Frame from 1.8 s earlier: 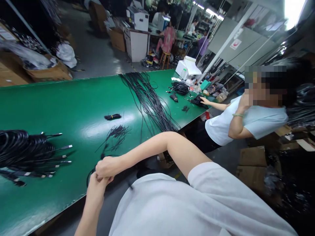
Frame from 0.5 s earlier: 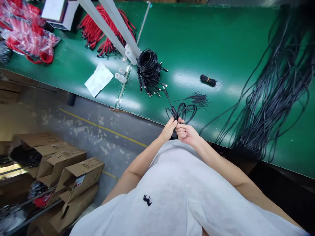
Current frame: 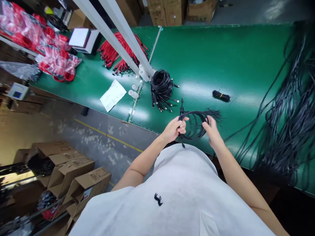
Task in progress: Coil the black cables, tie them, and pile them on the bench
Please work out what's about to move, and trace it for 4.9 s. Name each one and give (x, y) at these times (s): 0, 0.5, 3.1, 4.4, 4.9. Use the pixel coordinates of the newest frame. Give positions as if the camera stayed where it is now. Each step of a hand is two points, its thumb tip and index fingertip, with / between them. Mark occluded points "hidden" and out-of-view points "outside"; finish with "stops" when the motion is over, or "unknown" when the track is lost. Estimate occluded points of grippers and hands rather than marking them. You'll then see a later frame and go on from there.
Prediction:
black cable: (193, 125) (165, 83) hidden hidden hidden
black cable: hidden hidden (172, 173) (154, 163) (168, 169)
left hand: (184, 120)/(187, 119) (156, 80)/(158, 79) (178, 170)/(179, 174) (132, 162)/(142, 159) (158, 188)/(169, 187)
right hand: (202, 122)/(202, 121) (172, 77)/(171, 83) (212, 171)/(212, 161) (205, 177)/(205, 176) (184, 167)/(181, 163)

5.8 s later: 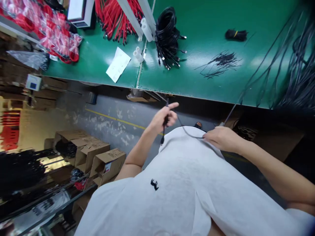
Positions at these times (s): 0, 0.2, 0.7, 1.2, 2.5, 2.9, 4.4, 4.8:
black cable: (172, 118) (186, 127) (180, 122) (168, 115) (193, 117) (196, 121) (187, 108) (163, 105)
left hand: (170, 106)/(177, 106) (192, 126)/(194, 132) (170, 108)/(177, 115) (177, 114)/(181, 106) (202, 124)/(200, 129) (202, 124)/(203, 132) (196, 115)/(194, 125) (144, 99)/(146, 106)
right hand: (203, 138)/(206, 141) (198, 127)/(199, 130) (205, 106)/(201, 109) (196, 138)/(199, 140) (201, 126)/(204, 129) (212, 115)/(212, 118) outside outside

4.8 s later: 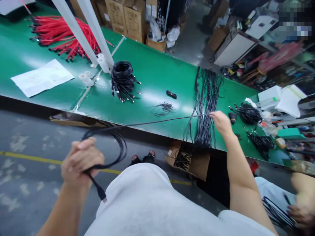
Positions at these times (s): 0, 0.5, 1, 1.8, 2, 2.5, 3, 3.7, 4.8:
black cable: (106, 147) (133, 157) (136, 164) (113, 164) (110, 159) (131, 163) (105, 158) (132, 165) (123, 153)
left hand: (75, 142)/(75, 152) (141, 159)/(142, 161) (138, 167)/(141, 170) (96, 154)/(111, 148) (96, 148)/(106, 140) (123, 161)/(126, 171) (114, 153)/(122, 146) (137, 169)/(137, 175) (116, 149)/(124, 159)
right hand: (212, 117)/(208, 118) (148, 152)/(148, 153) (142, 152)/(141, 150) (168, 144)/(165, 144) (166, 154)/(166, 156) (157, 146)/(158, 149) unknown

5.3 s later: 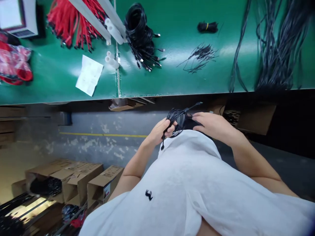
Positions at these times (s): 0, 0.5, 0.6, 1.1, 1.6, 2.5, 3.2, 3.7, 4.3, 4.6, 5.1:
black cable: (177, 119) (185, 108) (185, 101) (186, 82) (193, 81) (177, 103) (177, 107) (177, 104) (185, 100) (183, 95) (177, 76)
black twist tie: hidden hidden hidden (210, 63) (196, 92) hidden hidden hidden hidden hidden hidden
left hand: (174, 120)/(177, 125) (186, 104)/(188, 112) (184, 97)/(185, 105) (187, 83)/(187, 92) (197, 76)/(197, 87) (182, 104)/(184, 103) (185, 95)/(183, 99) (180, 95)/(183, 92) (182, 93)/(180, 91) (179, 90)/(178, 83) (186, 94)/(187, 88)
right hand: (189, 124)/(186, 118) (184, 105)/(181, 106) (193, 87)/(189, 88) (211, 63)/(211, 65) (195, 90)/(197, 96) (185, 106)/(179, 108) (183, 98)/(179, 99) (181, 92)/(182, 94) (182, 88)/(182, 90) (180, 84)/(181, 87) (180, 77)/(180, 80)

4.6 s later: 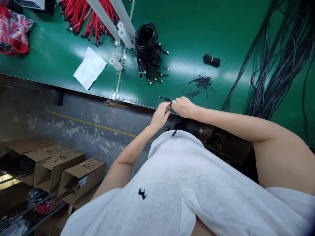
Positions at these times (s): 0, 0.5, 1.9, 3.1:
black cable: (176, 115) (175, 96) (162, 87) (142, 32)
left hand: (172, 111)/(172, 105) (177, 118)/(179, 112) (169, 92)/(174, 98) (131, 32)/(131, 30)
right hand: (174, 107)/(175, 109) (176, 100)/(176, 101) (170, 102)/(175, 109) (191, 124)/(189, 127)

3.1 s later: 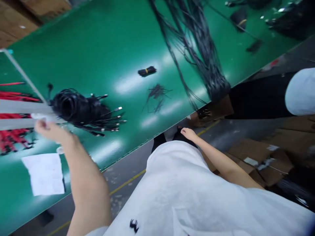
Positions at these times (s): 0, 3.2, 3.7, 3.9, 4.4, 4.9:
black cable: hidden (187, 175) (199, 164) (182, 163) (189, 169) (180, 166)
left hand: (55, 115)/(53, 112) (173, 169)/(176, 168) (193, 169)/(200, 167) (175, 172)/(183, 163) (185, 163)/(185, 161) (166, 182)/(175, 175)

